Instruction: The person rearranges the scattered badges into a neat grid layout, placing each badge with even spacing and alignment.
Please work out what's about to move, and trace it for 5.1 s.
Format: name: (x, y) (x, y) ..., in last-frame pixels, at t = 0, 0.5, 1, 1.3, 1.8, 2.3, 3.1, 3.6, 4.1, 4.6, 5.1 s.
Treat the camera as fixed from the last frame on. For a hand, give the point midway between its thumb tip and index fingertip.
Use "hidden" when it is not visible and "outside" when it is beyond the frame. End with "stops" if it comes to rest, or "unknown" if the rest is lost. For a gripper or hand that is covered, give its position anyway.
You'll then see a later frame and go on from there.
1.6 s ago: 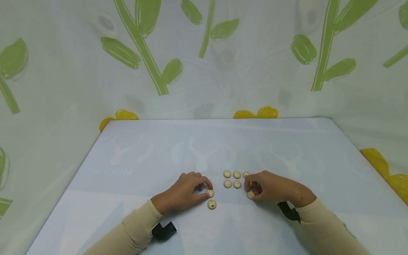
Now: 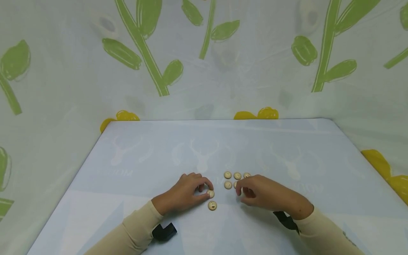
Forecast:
round cream badge with dark mark: (212, 206) (212, 206) (212, 206) (212, 206) (212, 206) (212, 206) (211, 207) (212, 207) (213, 207) (216, 208) (220, 209)
right hand: (239, 200) (232, 201) (227, 204) (227, 206) (224, 209) (220, 211) (214, 214) (213, 213) (214, 213) (217, 212) (218, 212)

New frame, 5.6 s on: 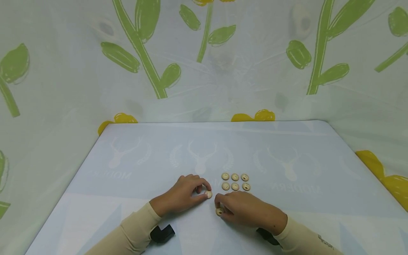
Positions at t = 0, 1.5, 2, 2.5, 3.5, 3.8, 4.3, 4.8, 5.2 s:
round cream badge with dark mark: (219, 211) (232, 198) (238, 190) (236, 194) stops
right hand: (217, 214) (230, 200) (236, 192) (234, 196) stops

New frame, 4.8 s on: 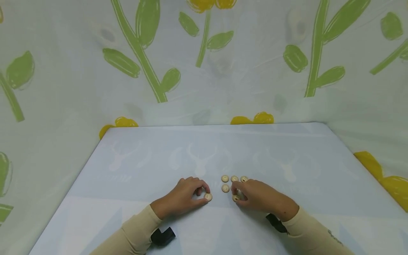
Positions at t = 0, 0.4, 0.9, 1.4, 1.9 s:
round pale cream badge: (208, 197) (209, 197) (214, 196) (223, 197) (225, 197)
left hand: (207, 198) (208, 199) (213, 197) (223, 198) (225, 199)
right hand: (234, 200) (235, 198) (237, 194) stops

